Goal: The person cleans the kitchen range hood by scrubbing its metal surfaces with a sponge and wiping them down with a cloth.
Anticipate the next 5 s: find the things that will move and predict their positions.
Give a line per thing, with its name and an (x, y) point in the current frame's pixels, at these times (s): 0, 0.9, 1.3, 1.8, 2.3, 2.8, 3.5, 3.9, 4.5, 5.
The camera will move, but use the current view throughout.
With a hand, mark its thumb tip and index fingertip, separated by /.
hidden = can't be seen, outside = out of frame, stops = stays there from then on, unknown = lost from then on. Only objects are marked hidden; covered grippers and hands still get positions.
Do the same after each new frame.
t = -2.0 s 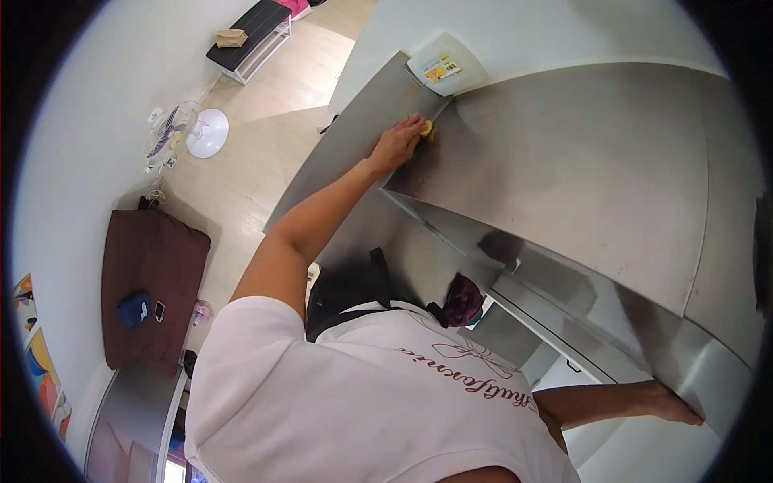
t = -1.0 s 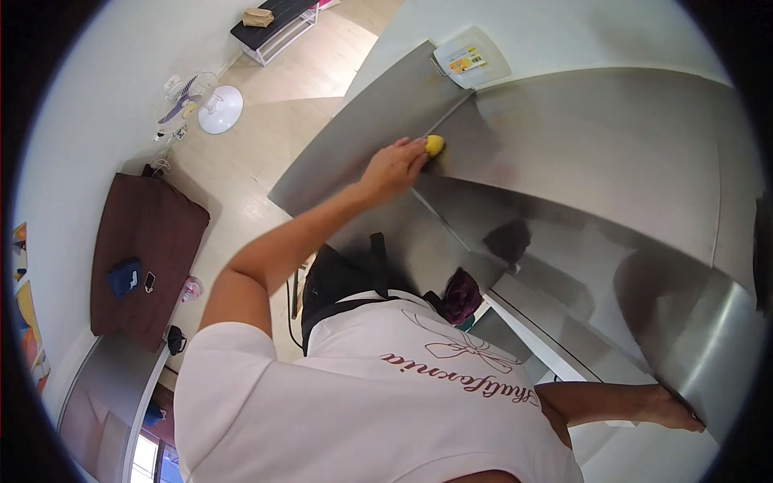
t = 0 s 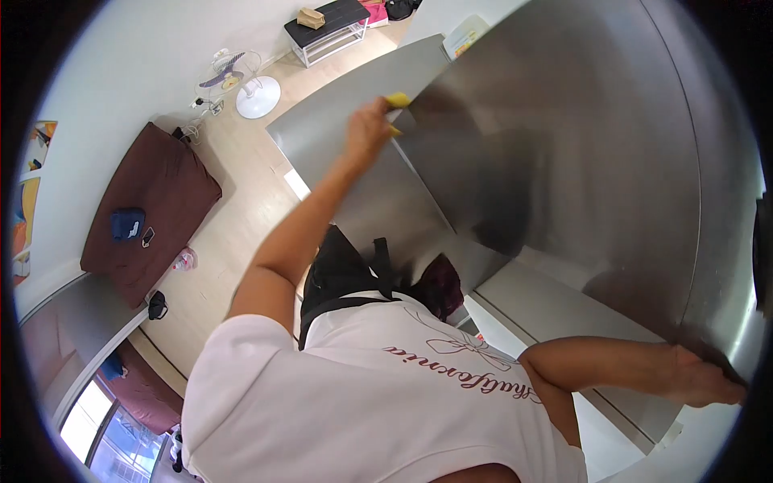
yellow sponge: (395, 110) (343, 153) (408, 222) (432, 227) (428, 234) stops
dark purple cloth: (438, 286) (438, 286) (435, 275) (598, 243) (732, 288) hidden hidden hidden (676, 246) (703, 332)
left hand: (379, 102)/(378, 102) (343, 177)/(355, 156) (404, 242)/(423, 231) (473, 261)/(491, 266) (586, 281)/(632, 305) (585, 274)/(617, 269) (582, 269)/(613, 272) (586, 281)/(624, 280) (594, 279)/(629, 281) (608, 314)/(645, 315)

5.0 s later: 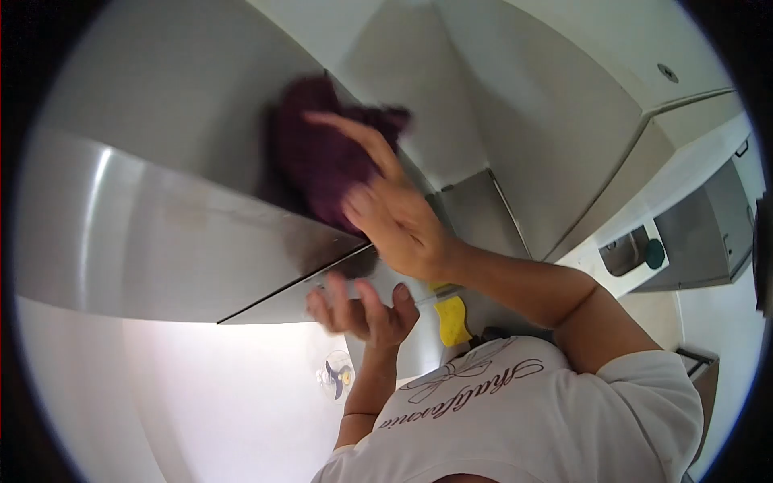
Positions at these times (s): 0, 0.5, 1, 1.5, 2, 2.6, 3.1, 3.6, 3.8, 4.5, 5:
dark purple cloth: (329, 151) (410, 177) (441, 209) (349, 130) (412, 214) (402, 212) (285, 444) (150, 400) (90, 327) (187, 232) hidden
left hand: (398, 286)/(360, 274) (401, 301)/(392, 290) (384, 308)/(391, 290) (386, 300)/(398, 289) (382, 294)/(397, 287) (393, 304)/(410, 311) (275, 411)/(279, 386) (119, 409)/(106, 375) (68, 362)/(54, 310) (160, 203)/(162, 202) unknown
right hand: (344, 203)/(343, 218) (421, 168)/(411, 167) (439, 198)/(436, 202) (376, 162)/(359, 154) (424, 232)/(416, 230) (413, 244)/(407, 236) (319, 466)/(254, 470) (193, 294)/(191, 119) (117, 154)/(197, 8) (116, 77)/outside (171, 31)/outside

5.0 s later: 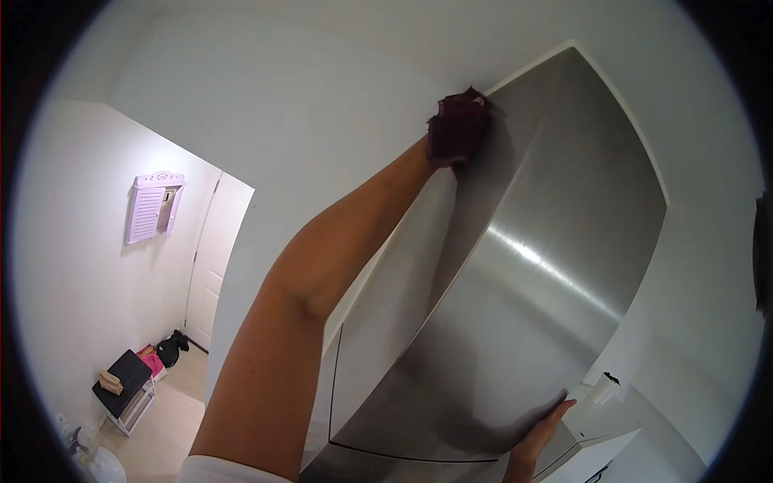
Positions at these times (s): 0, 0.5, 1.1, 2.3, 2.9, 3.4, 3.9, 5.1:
dark purple cloth: (459, 127) (558, 147) (432, 279) (529, 110) (291, 449) (309, 399) (321, 406) (229, 466)
left hand: (489, 125)/(489, 117) (574, 88)/(562, 85) (475, 236)/(474, 232) (536, 67)/(553, 108) (298, 429)/(303, 443) (313, 392)/(320, 380) (325, 406)/(332, 398) (242, 463)/(231, 454)

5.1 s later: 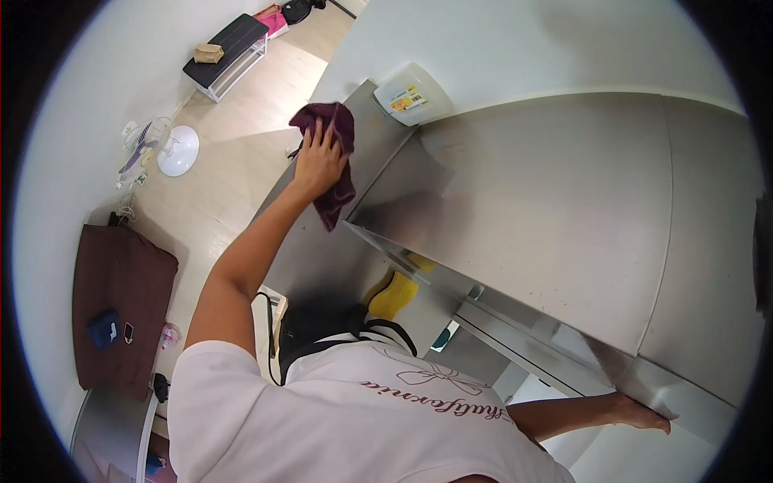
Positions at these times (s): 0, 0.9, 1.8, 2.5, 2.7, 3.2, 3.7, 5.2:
dark purple cloth: (326, 155) (275, 237) (568, 143) (709, 237) (606, 244) (430, 198) (368, 161) (573, 344)
left hand: (348, 153)/(339, 137) (297, 255)/(295, 229) (618, 152)/(612, 116) (733, 304)/(727, 267) (598, 308)/(601, 280) (442, 192)/(446, 178) (387, 165)/(388, 147) (552, 354)/(557, 329)

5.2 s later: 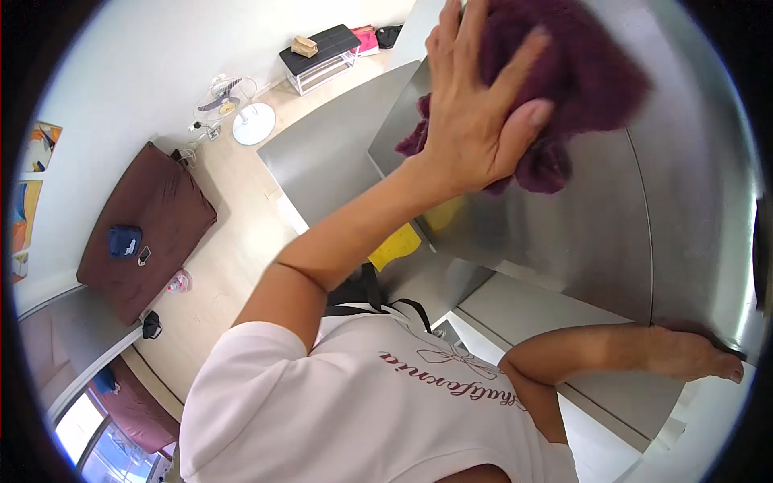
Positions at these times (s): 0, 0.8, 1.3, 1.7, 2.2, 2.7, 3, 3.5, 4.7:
yellow sponge: (394, 246) (394, 246) (394, 246) (394, 246) (394, 246) (394, 246) (394, 246) (394, 246) (441, 276)
dark purple cloth: (543, 85) (690, 133) hidden hidden hidden (729, 250) hidden (472, 117) (658, 248)
left hand: (518, 97)/(493, 35) (697, 229)/(707, 177) unknown

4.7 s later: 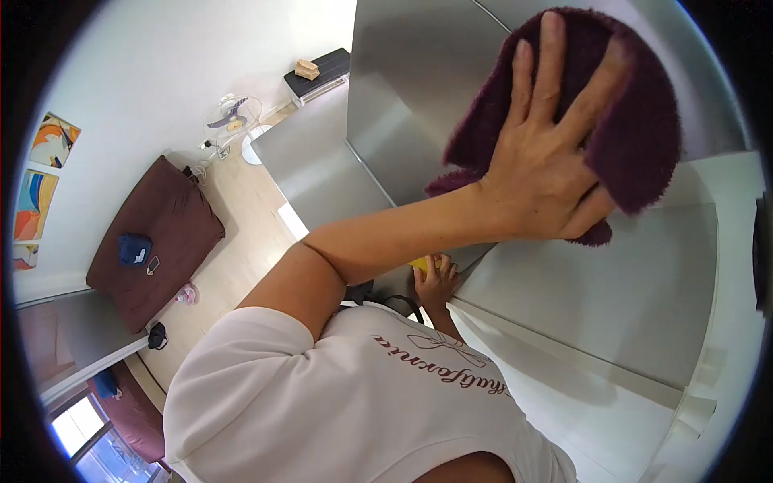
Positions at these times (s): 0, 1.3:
dark purple cloth: (580, 115) (391, 15)
left hand: (604, 192)/(614, 128) (413, 15)/outside

